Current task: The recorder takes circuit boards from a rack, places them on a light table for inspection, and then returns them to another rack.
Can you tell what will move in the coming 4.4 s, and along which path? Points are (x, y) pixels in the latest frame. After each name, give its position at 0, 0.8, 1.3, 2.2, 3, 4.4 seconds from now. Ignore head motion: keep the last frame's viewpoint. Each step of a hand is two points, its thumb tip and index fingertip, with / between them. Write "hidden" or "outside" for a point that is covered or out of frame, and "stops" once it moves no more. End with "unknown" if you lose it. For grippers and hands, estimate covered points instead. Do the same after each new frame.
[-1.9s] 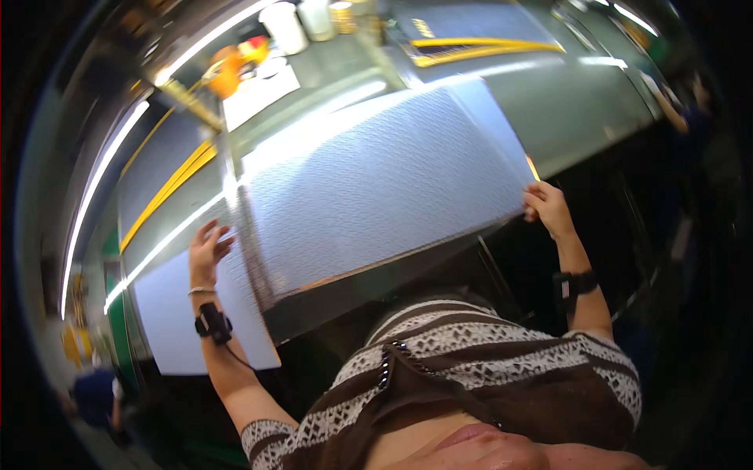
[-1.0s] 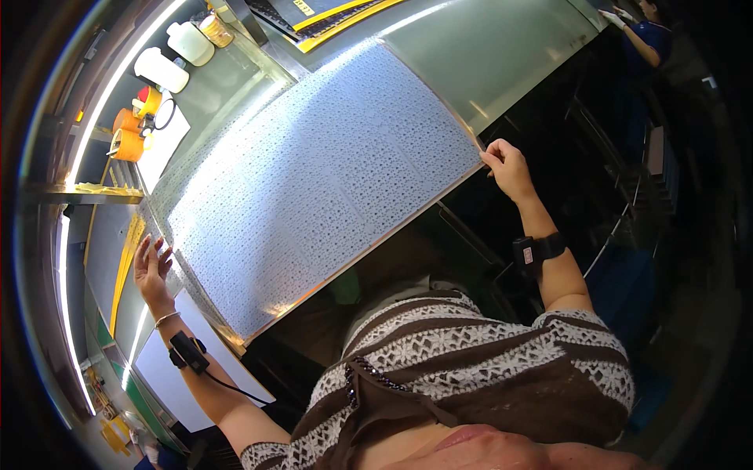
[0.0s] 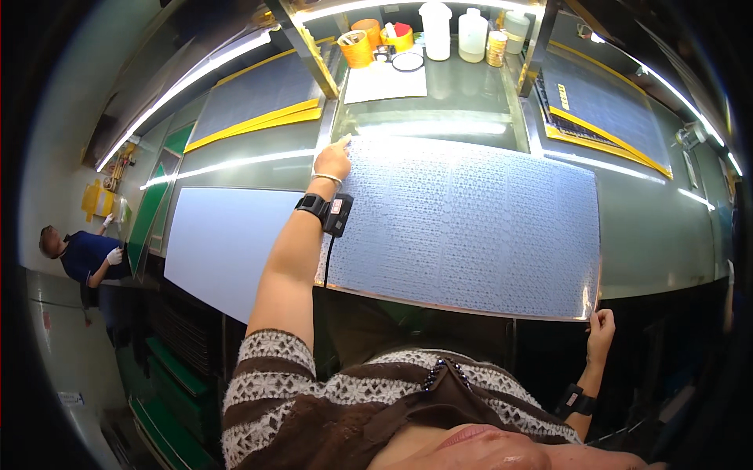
pale blue circuit board: (465, 226) (465, 226) (465, 226) (480, 240) hidden hidden
clear film with dense dot pattern: (465, 226) (467, 228) (467, 228) (484, 232) hidden hidden
pale blue circuit board: (226, 244) (226, 244) (226, 244) (226, 244) (257, 233) (264, 384)
right hand: (594, 313)/(595, 319) (581, 202)/(592, 183) (580, 296)/(597, 270) (615, 320)/(613, 298) outside (267, 380)/(265, 375)

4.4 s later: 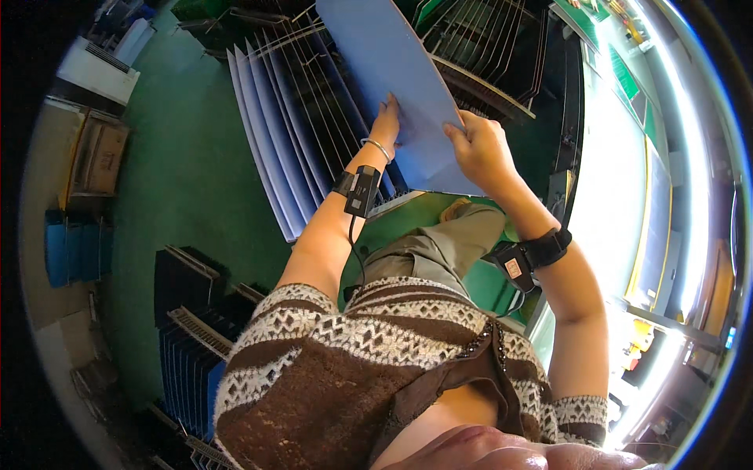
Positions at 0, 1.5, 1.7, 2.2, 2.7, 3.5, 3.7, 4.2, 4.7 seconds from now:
pale blue circuit board: (400, 88) (374, 103) (374, 103) hidden hidden hidden hidden hidden hidden
pale blue circuit board: hidden hidden hidden (525, 5) (646, 174) (556, 354) (537, 349) (625, 386) (625, 386)
left hand: (389, 93)/(390, 101) (333, 73)/(329, 76) (316, 26)/(309, 34) unknown
right hand: (450, 127)/(451, 122) (484, 203)/(483, 179) (523, 228)/(521, 214) (537, 161)/(520, 141) (604, 273)/(615, 261) (487, 455)/(493, 449) (471, 449)/(470, 444) (676, 321)/(665, 313) (685, 277)/(686, 274)

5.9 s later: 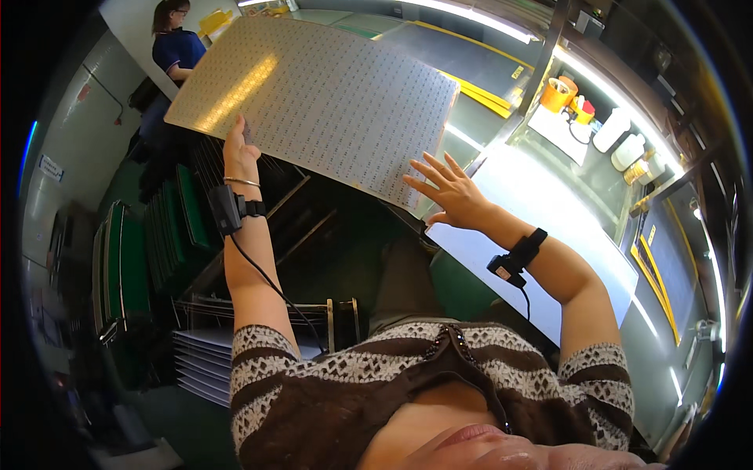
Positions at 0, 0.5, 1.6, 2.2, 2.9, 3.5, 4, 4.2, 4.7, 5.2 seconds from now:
pale blue circuit board: (318, 106) (361, 86) (364, 150) (351, 151) stops
clear film with dense dot pattern: (318, 106) hidden (364, 151) (352, 108) (533, 165) (497, 262) (504, 260) (504, 261) (500, 256) (494, 265)
left hand: (242, 114)/(249, 114) (241, 122)/(255, 115) (318, 193)/(327, 187) (379, 174)/(359, 151) (322, 116)/(362, 117) (386, 161)/(386, 166) (399, 138)/(396, 142) (395, 139)/(393, 143) (401, 144)/(400, 151) (433, 154)/(431, 137)
right hand: (431, 219)/(407, 179) (497, 61)/(486, 58) (394, 251)/(381, 249) (415, 103)/(414, 104) (656, 244)/(650, 234) (559, 360)/(556, 360) (563, 358)/(563, 365) (562, 358)/(563, 366) (562, 365)/(566, 372) (558, 393)/(561, 401)

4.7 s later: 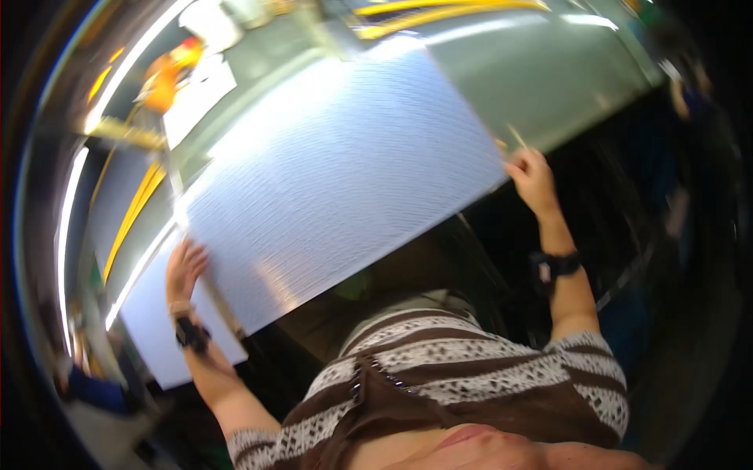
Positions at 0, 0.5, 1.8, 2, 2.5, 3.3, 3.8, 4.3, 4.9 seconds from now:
pale blue circuit board: (335, 182) (335, 182) (335, 182) (335, 182) (308, 229) (347, 133) (277, 345) stops
pale blue circuit board: (165, 323) (165, 323) (165, 323) (165, 323) (165, 323) (175, 274) (160, 272) (159, 327) (185, 299)
clear film with dashed row pattern: hidden hidden hidden hidden hidden hidden hidden (162, 357) (182, 338)
left hand: (183, 238)/(192, 236) (204, 200)/(188, 193) (215, 204)/(192, 201) (236, 249)/(208, 245) (262, 300)/(276, 311) (218, 317)/(219, 304) (207, 345)/(196, 333) (175, 388)/(157, 341) (194, 359)/(184, 337)
right hand: (512, 168)/(523, 169) (540, 186)/(552, 190) (477, 103)/(476, 74) (521, 196)/(527, 160) (437, 206)/(411, 192) (399, 10)/(405, 10) (199, 139)/(196, 161) (206, 292)/(196, 323) (244, 305)/(238, 304)

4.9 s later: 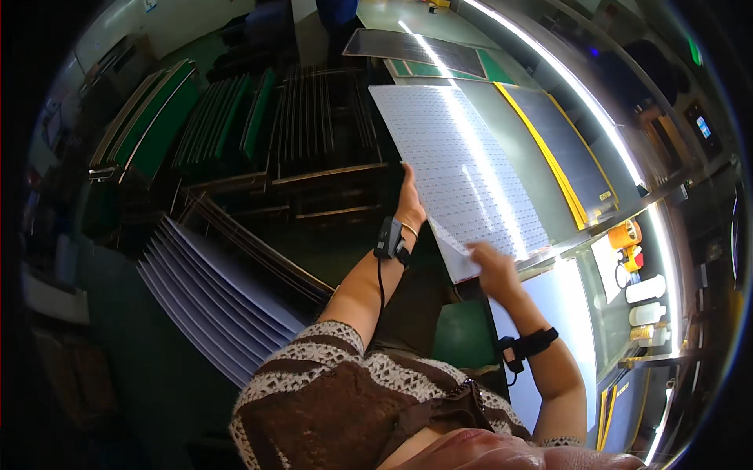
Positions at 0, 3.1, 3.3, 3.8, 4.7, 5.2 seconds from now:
pale blue circuit board: (459, 176) (256, 253) (254, 252) hidden hidden hidden
clear film with dashed row pattern: (461, 176) hidden hidden hidden (483, 358) (507, 370)
left hand: (412, 161)/(432, 159) (216, 230)/(215, 231) (221, 227)/(217, 231) (416, 159)/(451, 194) (478, 221)/(473, 223) (548, 215)/(546, 216)

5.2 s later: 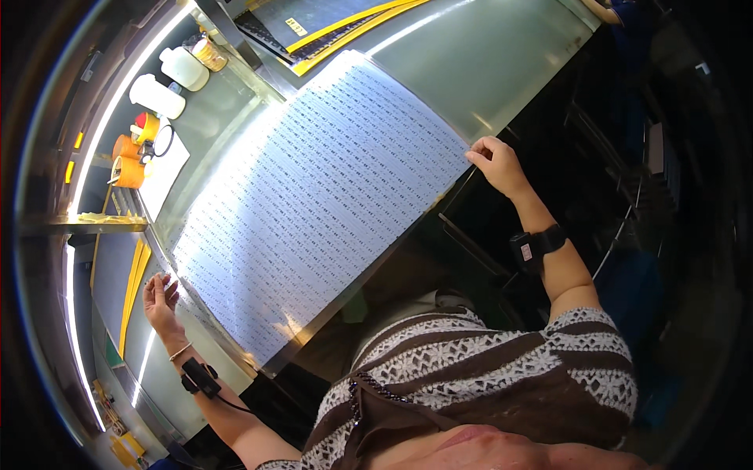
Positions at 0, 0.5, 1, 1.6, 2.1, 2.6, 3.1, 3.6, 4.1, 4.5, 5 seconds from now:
pale blue circuit board: (312, 200) (312, 200) (312, 200) (312, 200) (312, 200) (312, 200) (312, 200) (304, 200) (221, 156) (251, 216) (138, 255)
clear film with dashed row pattern: (324, 214) (318, 211) (308, 219) (306, 218) (311, 220) (311, 220) (311, 220) (300, 205) (272, 216) (245, 227) (134, 269)
left hand: (156, 280)/(158, 275) (157, 275)/(159, 270) (182, 260)/(167, 264) (178, 260)/(173, 254) (187, 265)/(173, 260) (192, 265)/(171, 262) (199, 277)/(175, 277) (256, 332)/(267, 341) (196, 344)/(207, 325) (240, 279)/(247, 253) (172, 390)/(154, 369)
right hand: (471, 154)/(477, 155) (473, 158)/(481, 159) (486, 157)/(495, 160) (491, 156)/(502, 159) (433, 108)/(413, 88) (371, 59)/(358, 48) (501, 175)/(483, 151) (373, 223)/(345, 202) (270, 65)/(269, 66) (304, 239)/(283, 228) (317, 79)/(277, 104)

